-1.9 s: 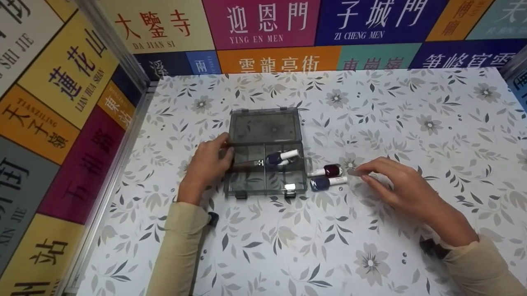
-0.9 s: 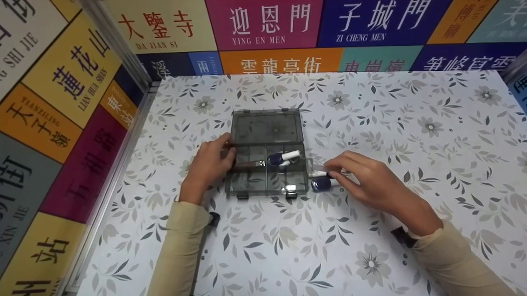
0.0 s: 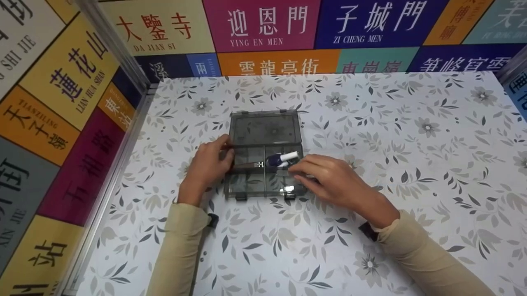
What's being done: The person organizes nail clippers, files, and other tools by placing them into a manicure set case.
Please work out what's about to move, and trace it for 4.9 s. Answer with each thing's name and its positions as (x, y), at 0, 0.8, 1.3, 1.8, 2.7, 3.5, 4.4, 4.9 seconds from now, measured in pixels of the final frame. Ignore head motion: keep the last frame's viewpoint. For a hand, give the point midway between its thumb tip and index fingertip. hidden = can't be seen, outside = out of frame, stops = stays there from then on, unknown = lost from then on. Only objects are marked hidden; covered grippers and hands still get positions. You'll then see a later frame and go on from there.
flat metal nail file: (286, 172) (266, 175) (257, 175) (252, 178) (245, 185) hidden hidden hidden
right hand: (298, 171) (278, 174) (269, 175) (263, 176) (256, 184) (259, 177) (292, 166) (312, 165)

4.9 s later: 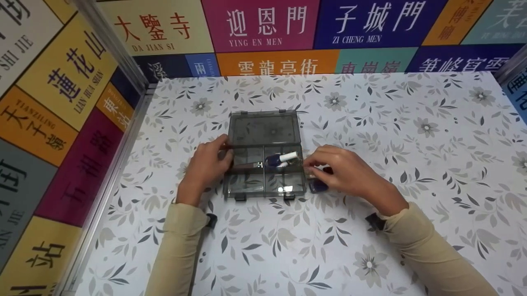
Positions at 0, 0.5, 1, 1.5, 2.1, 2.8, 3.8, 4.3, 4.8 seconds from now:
thin metal manicure tool: hidden hidden hidden hidden hidden hidden (354, 172) (337, 172) (321, 170)
right hand: (311, 165) (329, 164) (349, 166) (362, 171) (376, 178) (379, 181) (363, 173) (348, 171) (333, 168)

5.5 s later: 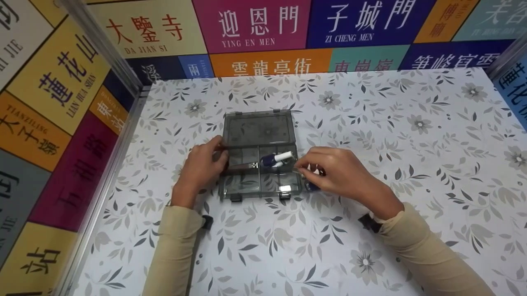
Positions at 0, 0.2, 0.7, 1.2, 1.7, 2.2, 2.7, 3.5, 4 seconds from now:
thin metal manicure tool: (291, 169) (284, 169) (274, 171) (264, 175) (255, 177) (249, 181) (248, 182) (247, 183) hidden
right hand: (303, 166) (295, 168) (284, 169) (277, 174) (268, 179) (262, 181) (262, 182) (261, 181) (268, 180)

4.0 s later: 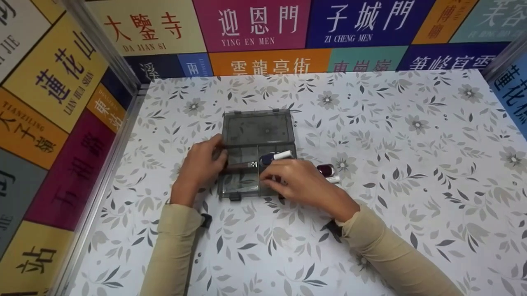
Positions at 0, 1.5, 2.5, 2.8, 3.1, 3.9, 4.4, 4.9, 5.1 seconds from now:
right hand: (267, 179) (338, 170) (367, 177) (370, 184) (370, 189) (368, 188) (360, 185) (348, 181) (342, 179)

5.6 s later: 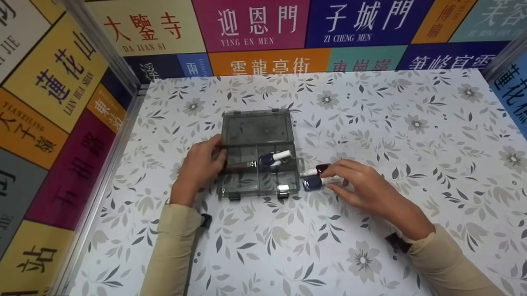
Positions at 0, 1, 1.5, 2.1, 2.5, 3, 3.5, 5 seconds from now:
right hand: (330, 179) (304, 176) (294, 176) (281, 179) (274, 179) (268, 179) stops

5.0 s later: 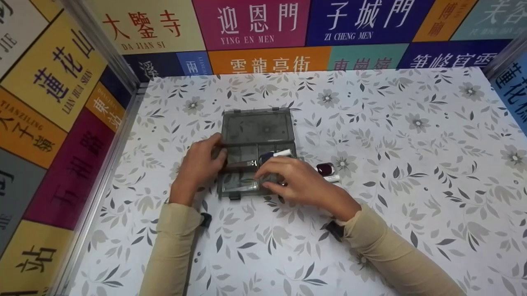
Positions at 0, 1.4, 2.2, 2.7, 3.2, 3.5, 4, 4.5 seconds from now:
dark red nail polish bottle: (323, 169) (323, 169) (319, 170) (320, 169) (320, 168) (320, 168) (323, 164) (324, 159)
blue nail polish bottle: (330, 178) (330, 178) (330, 178) (320, 181) stops
right hand: (265, 179) (318, 165) (328, 165) (327, 166) (328, 166) (328, 166) (332, 163) (333, 157)

